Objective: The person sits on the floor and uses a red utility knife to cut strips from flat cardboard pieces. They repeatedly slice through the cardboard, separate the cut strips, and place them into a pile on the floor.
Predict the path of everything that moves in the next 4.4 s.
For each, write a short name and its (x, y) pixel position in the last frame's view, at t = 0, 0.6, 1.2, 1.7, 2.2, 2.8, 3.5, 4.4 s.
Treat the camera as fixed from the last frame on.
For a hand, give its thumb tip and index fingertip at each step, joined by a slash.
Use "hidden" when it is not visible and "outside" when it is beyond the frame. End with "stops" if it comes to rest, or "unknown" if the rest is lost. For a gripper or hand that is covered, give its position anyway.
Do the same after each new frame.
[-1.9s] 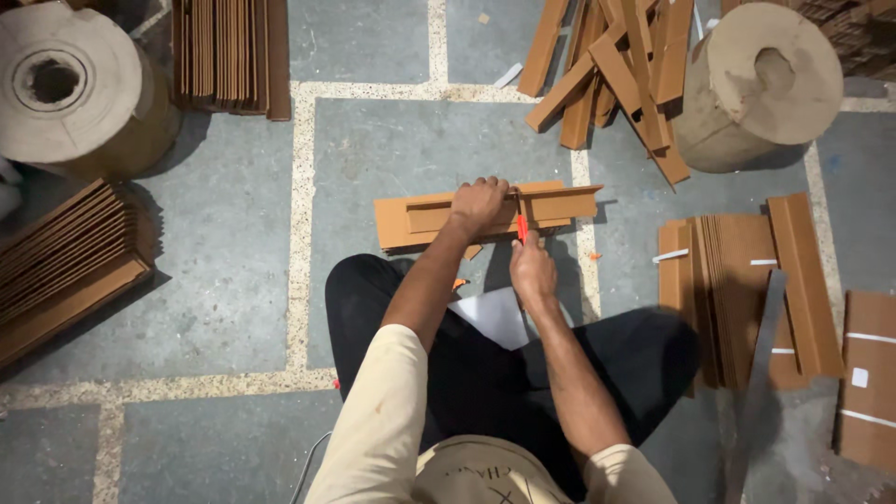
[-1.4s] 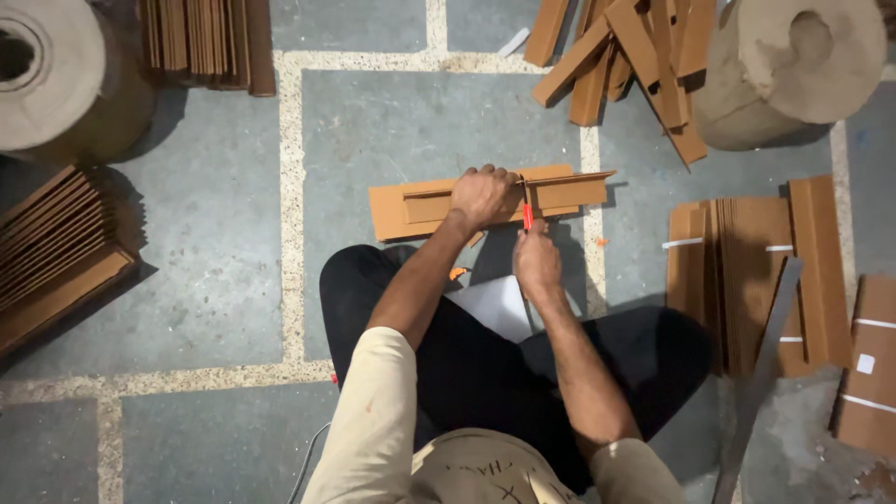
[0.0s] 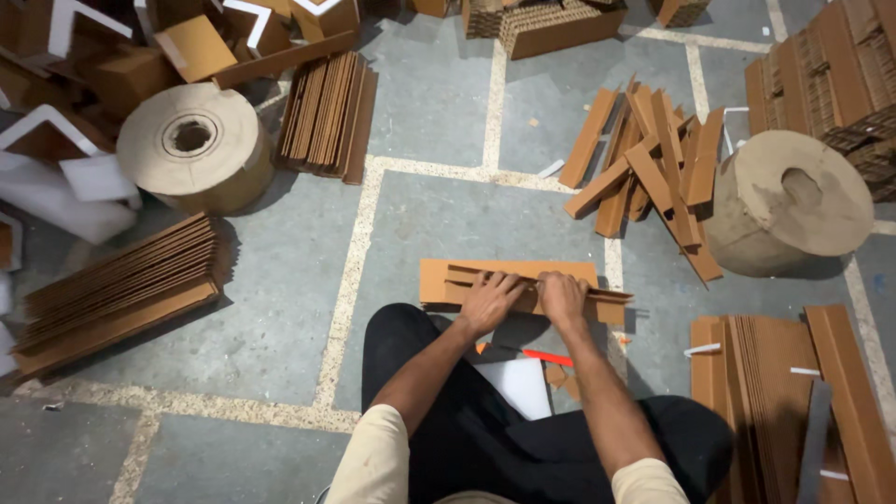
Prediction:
notched cardboard angle template: (533, 298) (511, 334) (511, 334) (511, 334) (511, 334) (511, 334) (563, 329) (520, 321)
brown cardboard angle strip: (536, 280) (621, 275) (574, 321) (546, 321) (551, 330) (625, 127) (648, 144) (648, 144)
left hand: (511, 298)/(523, 284) (574, 309)/(575, 288) (545, 343)/(549, 325) (543, 347)/(549, 363) (531, 344)/(531, 334) (637, 171)/(615, 140) (504, 320)/(507, 296) (482, 300)/(488, 291)
right hand: (543, 281)/(541, 280) (600, 290)/(602, 302) (570, 340)/(568, 331) (572, 332)/(564, 335) (564, 398)/(568, 400) (612, 359)/(622, 334) (728, 428)/(731, 441) (561, 254)/(565, 243)

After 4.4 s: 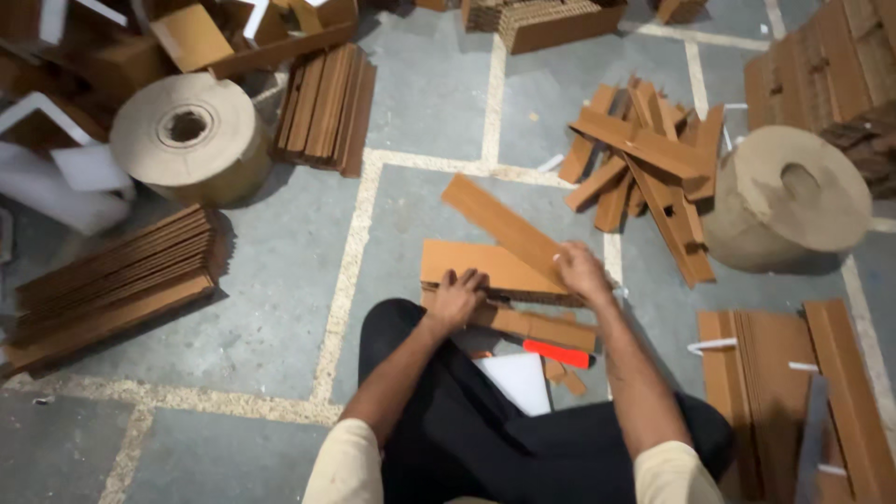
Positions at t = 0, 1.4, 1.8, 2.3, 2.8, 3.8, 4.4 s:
red utility knife: (554, 353) (554, 353) (554, 353) (554, 353) (554, 353) (545, 287) (533, 286)
notched cardboard angle template: (515, 322) (536, 279) (529, 275) (532, 272) (529, 260) stops
brown cardboard angle strip: (515, 232) (531, 272) (523, 269) (527, 268) (526, 255) stops
left hand: (477, 301)/(483, 292) (461, 263)/(453, 232) (440, 249)/(438, 241) (437, 249)/(435, 246) (437, 245)/(423, 228) (519, 262)/(518, 259) (519, 265)/(521, 254)
right hand: (557, 255)/(561, 244) (584, 303)/(605, 274) (594, 296)/(604, 304) (597, 293)/(602, 294) (557, 320)/(554, 311) (538, 304)/(550, 301) (526, 299)/(538, 298)

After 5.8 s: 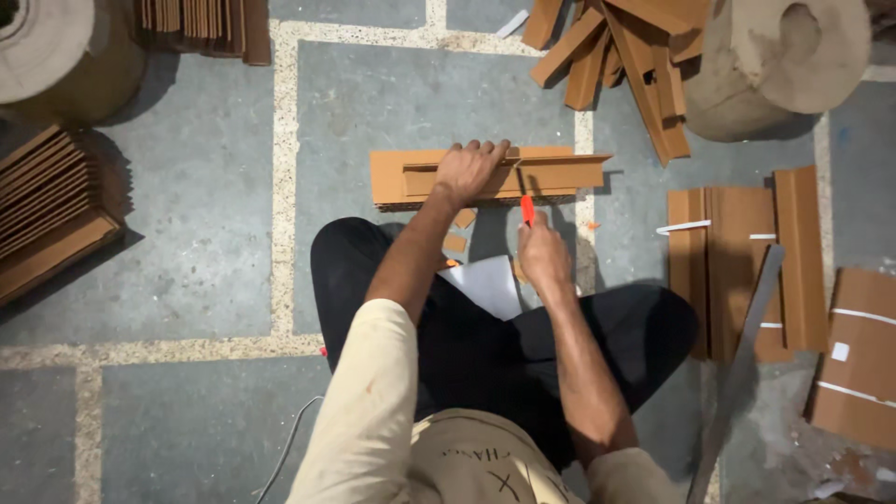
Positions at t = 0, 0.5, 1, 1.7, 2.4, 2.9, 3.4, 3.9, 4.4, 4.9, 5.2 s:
red utility knife: (526, 209) (526, 200) (521, 179) (530, 248) (526, 260) (557, 250) stops
brown cardboard angle strip: (510, 161) (509, 163) (508, 158) (512, 168) (497, 165) (497, 165) (515, 156) (589, 99) (624, 192) (574, 225) (573, 242)
left hand: (496, 167)/(499, 154) (502, 166)/(502, 157) (502, 167)/(512, 155) (517, 170)/(523, 149) (553, 393)/(585, 370) (519, 431)/(560, 398) (478, 183)/(489, 143) (462, 181)/(473, 166) (573, 232)/(574, 206) (562, 251)/(578, 245) (548, 254)/(543, 250)
right hand: (523, 226)/(537, 218) (517, 214)/(530, 215) (517, 198)/(538, 190) (536, 253)/(532, 246) (504, 256)/(509, 244) (522, 187)/(525, 171) (518, 161)/(519, 156) (616, 120)/(613, 125) (589, 220)/(592, 212) (584, 246)/(578, 241) (561, 251)/(558, 242)

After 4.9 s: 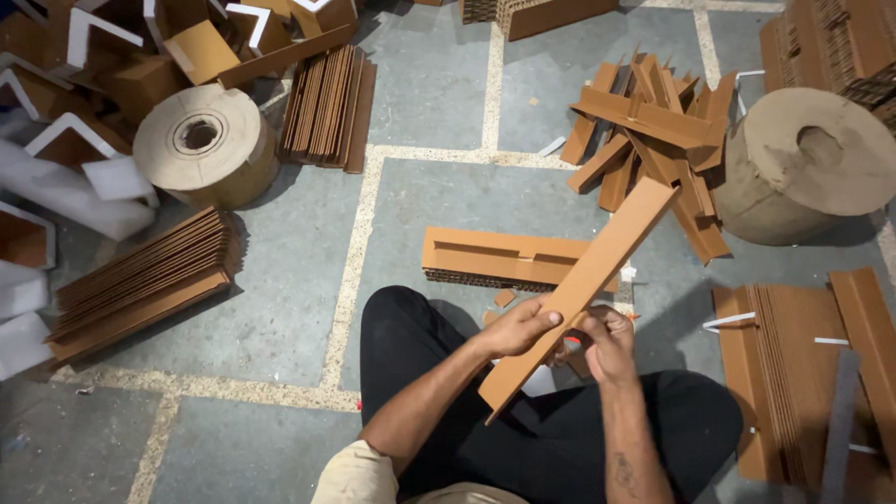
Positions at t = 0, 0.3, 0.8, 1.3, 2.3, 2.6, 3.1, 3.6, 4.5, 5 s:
notched cardboard angle template: (521, 262) (521, 262) (521, 262) (521, 262) (505, 256) (498, 260) (501, 257) (502, 260) (506, 259) (509, 261)
brown cardboard angle strip: (575, 297) (579, 316) (566, 311) (600, 259) hidden hidden hidden hidden hidden hidden
stack of nested cardboard angles: (773, 381) (773, 381) (773, 381) (773, 381) (753, 357) (747, 354) (742, 368) (743, 368) (776, 344) (735, 358)
left hand: (559, 314)/(576, 312) (551, 320)/(549, 319) (551, 329)/(552, 316) (587, 269)/(591, 253) (464, 256)/(463, 236) (459, 257)/(459, 239) (462, 253)/(464, 239) (463, 252)/(462, 239) stops
right hand: (587, 318)/(582, 314) (569, 325)/(569, 318) (567, 328)/(577, 350) (577, 370)/(585, 349) (723, 384)/(770, 385) (730, 398)/(795, 395) (742, 412)/(771, 399) (711, 409)/(779, 422) (729, 392)/(801, 365) (755, 402)/(765, 377)

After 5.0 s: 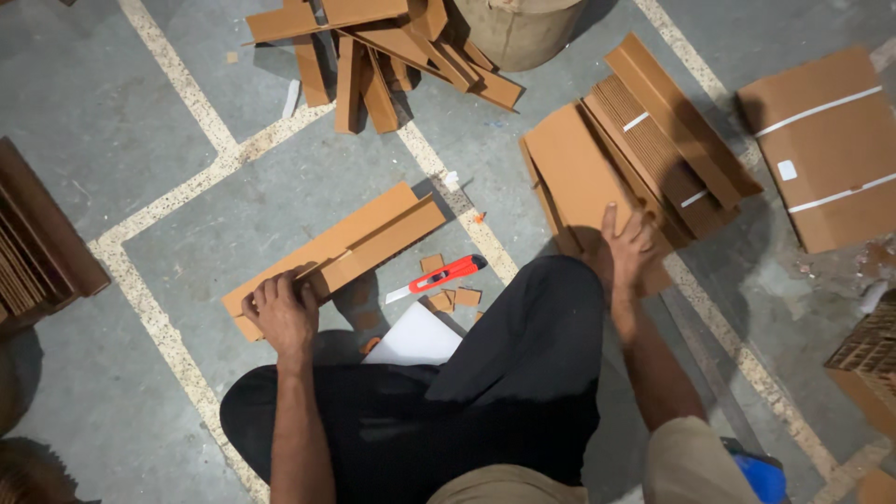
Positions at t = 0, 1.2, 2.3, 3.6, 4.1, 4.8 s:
red utility knife: (444, 273) (444, 273) (444, 273) (436, 270) (418, 281) (360, 264)
notched cardboard angle template: (350, 258) (367, 265) (354, 242) (354, 240) (365, 238) (366, 228)
brown cardboard angle strip: hidden (561, 152) (342, 228) (344, 227) (355, 225) (356, 216)
stack of nested cardboard angles: (592, 193) (561, 176) stops
left hand: (305, 284)/(293, 271) (312, 290)/(309, 278) (264, 279)/(221, 272) (249, 286)/(218, 288) (337, 233)/(340, 227) (350, 237)/(341, 226)
right hand: (625, 218)/(620, 196) (598, 198)/(588, 163) (436, 184)/(439, 158) (449, 236)/(452, 234) (447, 284)/(438, 270) (382, 273)/(387, 254)

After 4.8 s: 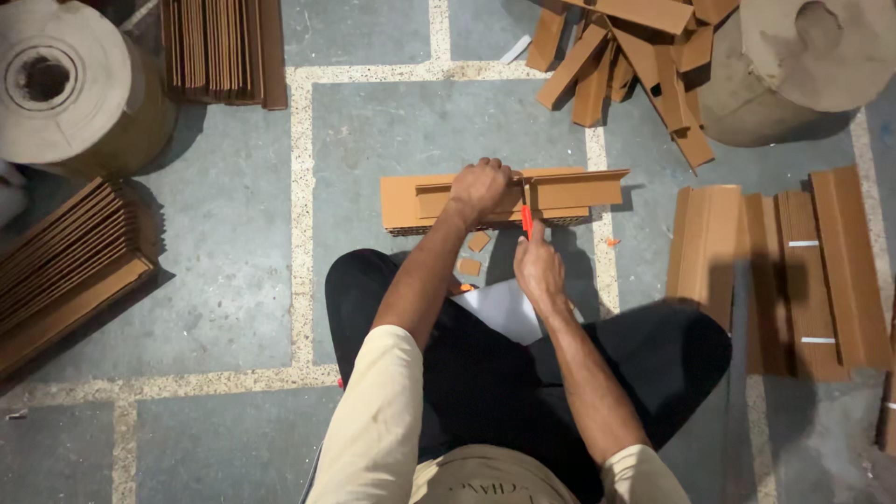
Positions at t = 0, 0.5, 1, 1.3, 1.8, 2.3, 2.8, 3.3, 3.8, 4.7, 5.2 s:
red utility knife: (526, 217) (520, 218) (518, 197) (527, 223) (536, 222) (533, 209) (542, 218) (556, 277) stops
notched cardboard angle template: (519, 193) (517, 195) (518, 195) (516, 199) (513, 201) (513, 194) (517, 192) (535, 203) (532, 207) (542, 233) (542, 233)
brown cardboard angle strip: (522, 178) (520, 181) (522, 180) (519, 184) (518, 183) (518, 181) (523, 177) (536, 186) (540, 156) (573, 240) (548, 240)
left hand: (506, 192)/(503, 179) (503, 198)/(508, 180) (504, 191)/(507, 178) (504, 191)/(508, 179) (513, 191)/(514, 178) (516, 192)/(522, 177) (520, 193)/(521, 183) (496, 213)/(509, 179) (494, 208)/(510, 190) (556, 273)/(569, 273) (544, 259)/(555, 260)
right hand: (520, 237)/(532, 224) (514, 236)/(529, 232) (517, 208)/(528, 203) (525, 241)/(538, 225) (528, 239)/(542, 235) (526, 227)/(542, 222) (539, 240)/(551, 235) (544, 231)/(546, 213) (556, 152)/(548, 149) (589, 262)/(581, 257) (568, 245)/(563, 248)

